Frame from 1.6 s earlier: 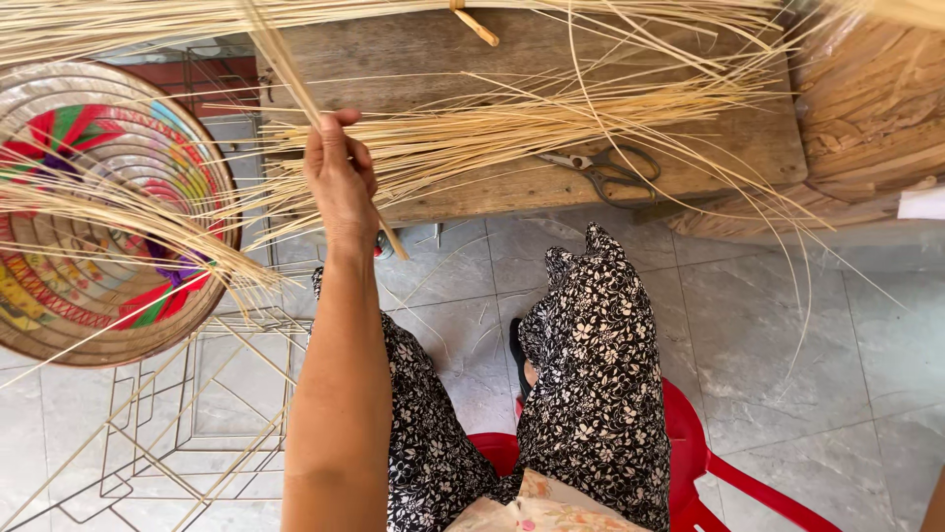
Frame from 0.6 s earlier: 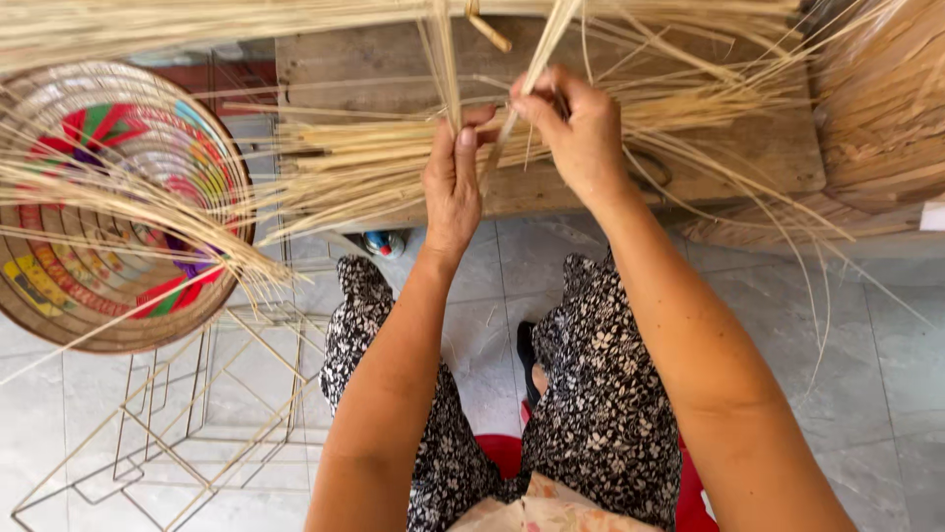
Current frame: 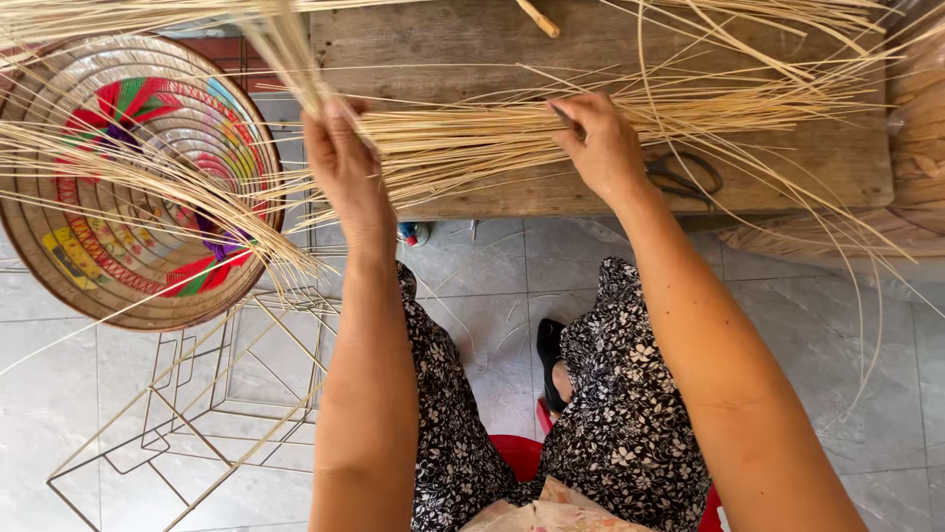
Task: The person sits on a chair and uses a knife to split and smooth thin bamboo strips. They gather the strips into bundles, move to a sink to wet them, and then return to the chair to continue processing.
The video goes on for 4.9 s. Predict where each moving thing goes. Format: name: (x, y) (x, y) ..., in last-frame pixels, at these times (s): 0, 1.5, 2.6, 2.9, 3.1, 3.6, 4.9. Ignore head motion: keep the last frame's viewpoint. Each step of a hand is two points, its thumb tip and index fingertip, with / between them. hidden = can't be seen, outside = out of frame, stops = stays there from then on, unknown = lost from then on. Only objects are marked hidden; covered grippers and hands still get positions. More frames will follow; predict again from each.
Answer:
bundle of thin bamboo strips: (303, 74) (243, 78) (252, 50) (260, 52) (258, 55) (265, 65) (236, 98)
loose pile of split bamboo strips: (532, 133) (570, 63) (624, 38) (613, 58) (606, 61) (603, 55) (577, 96)
knife with wooden handle: (565, 118) (626, 39) (689, 69) (622, 110) (644, 100) (646, 63) (604, 129)
left hand: (332, 106)/(351, 94) (283, 110)/(319, 115) (300, 103)/(331, 111) (305, 102)/(335, 112) (305, 100)/(336, 109) (305, 102)/(337, 109) (272, 118)/(302, 107)
right hand: (556, 133)/(551, 105) (606, 43)/(611, 32) (648, 35)/(660, 38) (581, 102)/(585, 87) (605, 73)/(609, 76) (622, 58)/(624, 58) (554, 128)/(566, 125)

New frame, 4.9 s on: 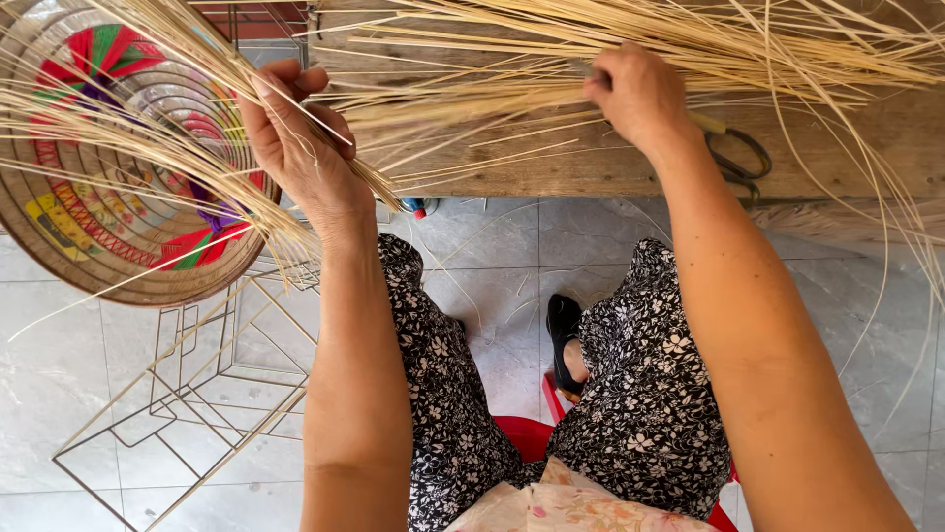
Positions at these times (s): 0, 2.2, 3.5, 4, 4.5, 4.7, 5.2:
bundle of thin bamboo strips: (214, 62) (216, 92) (238, 242) (456, 241) (601, 207) (696, 217) (707, 144)
loose pile of split bamboo strips: (620, 59) outside stops
knife with wooden handle: (642, 95) outside (678, 272) (564, 335) (563, 357) (640, 317) (630, 285)
left hand: (259, 87)/(295, 72) (344, 173)/(366, 160) (298, 248)/(324, 208) (468, 340)/(495, 321) (546, 371)/(532, 341) (467, 360)/(448, 320) (235, 186)/(183, 210)
right hand: (584, 91)/(598, 88) outside (656, 232)/(644, 224) (529, 336)/(519, 316) (531, 346)/(527, 339) (603, 289)/(593, 296) (617, 247)/(605, 252)

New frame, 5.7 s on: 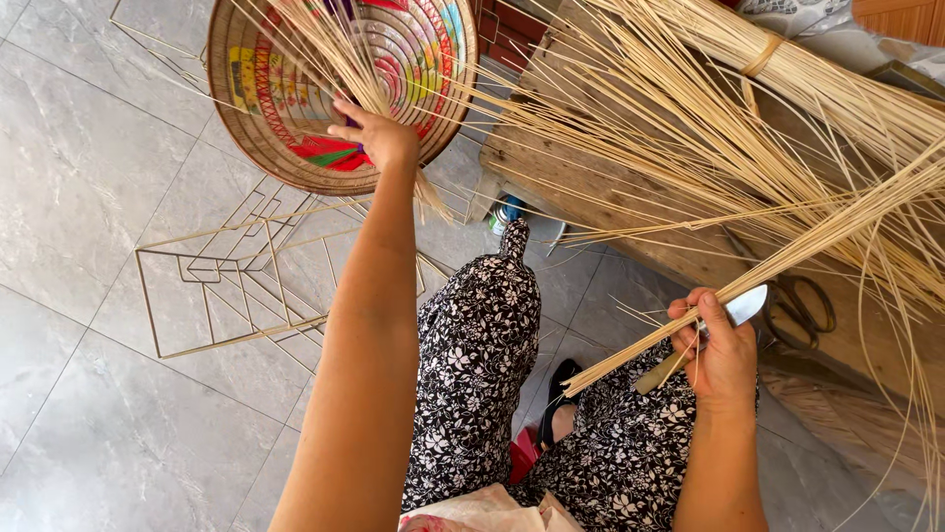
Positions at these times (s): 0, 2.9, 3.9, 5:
bundle of thin bamboo strips: (827, 236) hidden (866, 244) (790, 319)
bundle of thin bamboo strips: (340, 62) hidden (116, 162) outside
knife with wooden handle: (709, 332) hidden (840, 374) hidden
right hand: (709, 295)/(693, 300) outside (761, 342)/(751, 349) (743, 405)/(752, 401)

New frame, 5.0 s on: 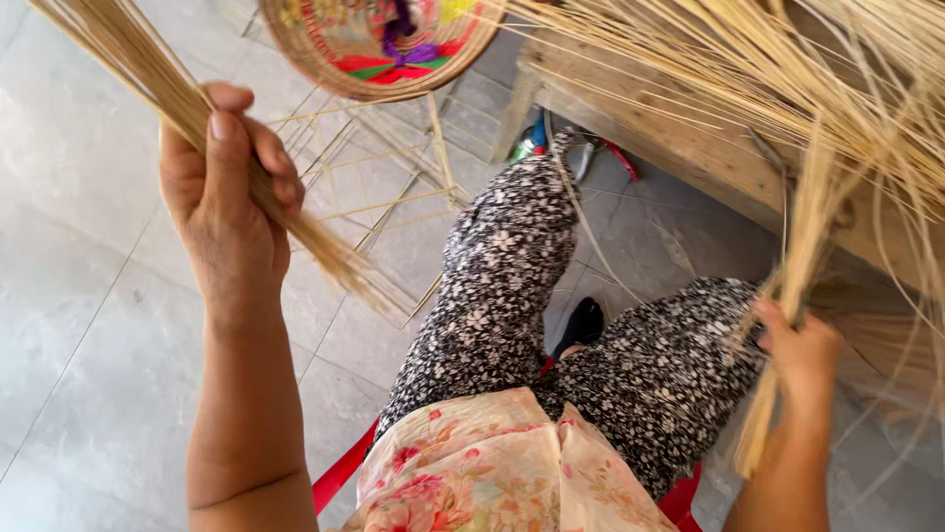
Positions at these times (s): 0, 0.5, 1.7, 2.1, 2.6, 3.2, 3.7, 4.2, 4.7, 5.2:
bundle of thin bamboo strips: (808, 222) (828, 211) (593, 175) (886, 228) (701, 178) (695, 184) outside (942, 248) outside outside
bundle of thin bamboo strips: (170, 96) (429, 58) (540, 96) (552, 115) (648, 161) (668, 184) (684, 175) (645, 144) (685, 122) (759, 35)
knife with wooden handle: hidden (781, 282) hidden (767, 348) (667, 322) (660, 321) (843, 342) (846, 360) (892, 396) (924, 477)
left hand: (218, 117)/(246, 114) (459, 183)/(480, 174) (529, 214)/(553, 214) (550, 218)/(574, 211) (631, 258)/(659, 254) (647, 274)/(663, 268) (604, 280)/(613, 285) (635, 274)/(645, 257) (648, 234)/(650, 233) (673, 175)/(677, 161)
right hand: (761, 306)/(768, 305) (751, 270)/(757, 273) (586, 258)/(583, 262) (740, 315)/(754, 293) (625, 303)/(631, 278) (626, 306)/(628, 298) (810, 301)/(812, 302) (825, 320)/(819, 277) (885, 355)/(887, 327) (920, 438)/(905, 435)

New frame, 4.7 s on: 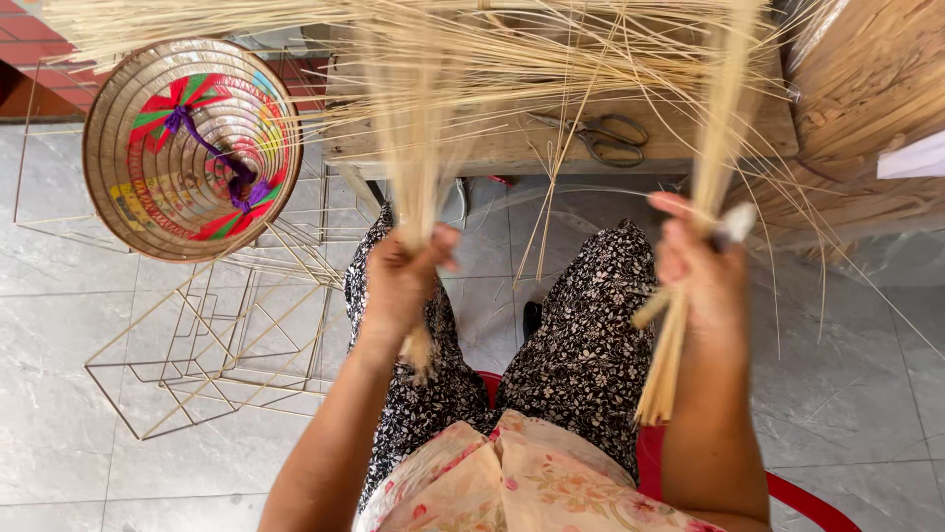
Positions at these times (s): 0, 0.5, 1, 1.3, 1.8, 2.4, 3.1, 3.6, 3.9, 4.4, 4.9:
bundle of thin bamboo strips: (719, 133) (866, 213) (599, 141) (818, 8) outside outside outside outside outside outside outside
bundle of thin bamboo strips: (413, 148) (380, 80) (489, 35) outside outside outside outside outside outside outside outside
knife with wooden handle: (706, 254) (799, 302) hidden hidden hidden hidden (716, 76) stops
large dark metal scissors: (594, 136) (594, 136) (594, 136) (594, 136) (594, 136) (594, 136) (587, 160) (605, 197) (711, 161) outside outside
left hand: (447, 239)/(452, 237) (393, 196)/(398, 183) (472, 131)/(480, 154) (491, 38)/(501, 64) outside/(565, 7) (585, 34)/(583, 54) (577, 40)/(581, 62) outside/(635, 18) outside outside outside
right hand: (669, 228)/(664, 205) (771, 271)/(764, 275) (610, 223)/(617, 219) (747, 78)/(729, 104) outside/(721, 15) (667, 12)/(661, 29) (602, 180)/(606, 157) (621, 218)/(635, 205) (687, 171)/(702, 157) outside outside

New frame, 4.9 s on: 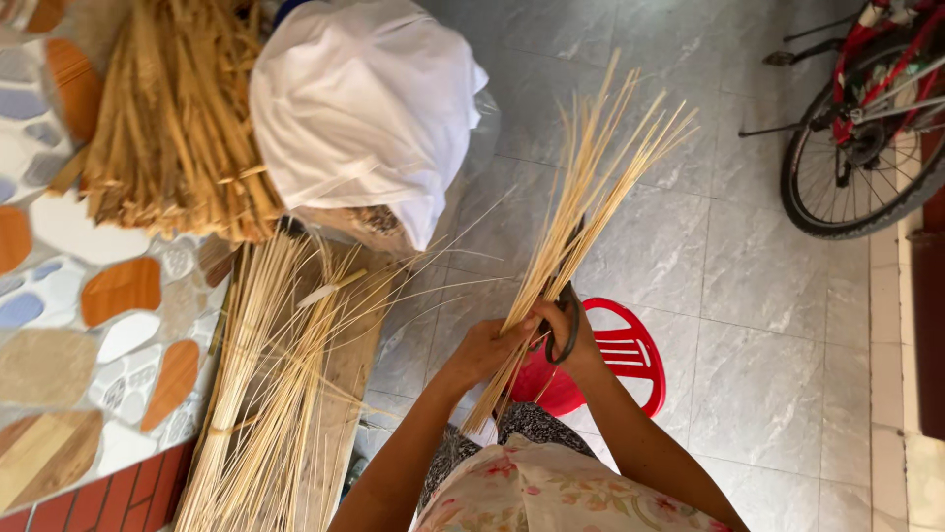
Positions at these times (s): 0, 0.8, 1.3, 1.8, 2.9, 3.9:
bundle of thin bamboo strips: (583, 244) (681, 188) (631, 111) (660, 73) (662, 19) outside
bundle of thin bamboo strips: (558, 236) (593, 121) (569, 31) (641, 1) outside outside
large dark metal scissors: (564, 303) (661, 214) (612, 179) (634, 168) (692, 48) outside
left hand: (529, 324)/(532, 339) (568, 197)/(570, 215) (566, 98)/(576, 130) (629, 76)/(633, 107) outside outside
right hand: (537, 303)/(535, 293) (643, 210)/(643, 203) (582, 162)/(591, 164) (608, 156)/(611, 164) (672, 62)/(676, 67) outside

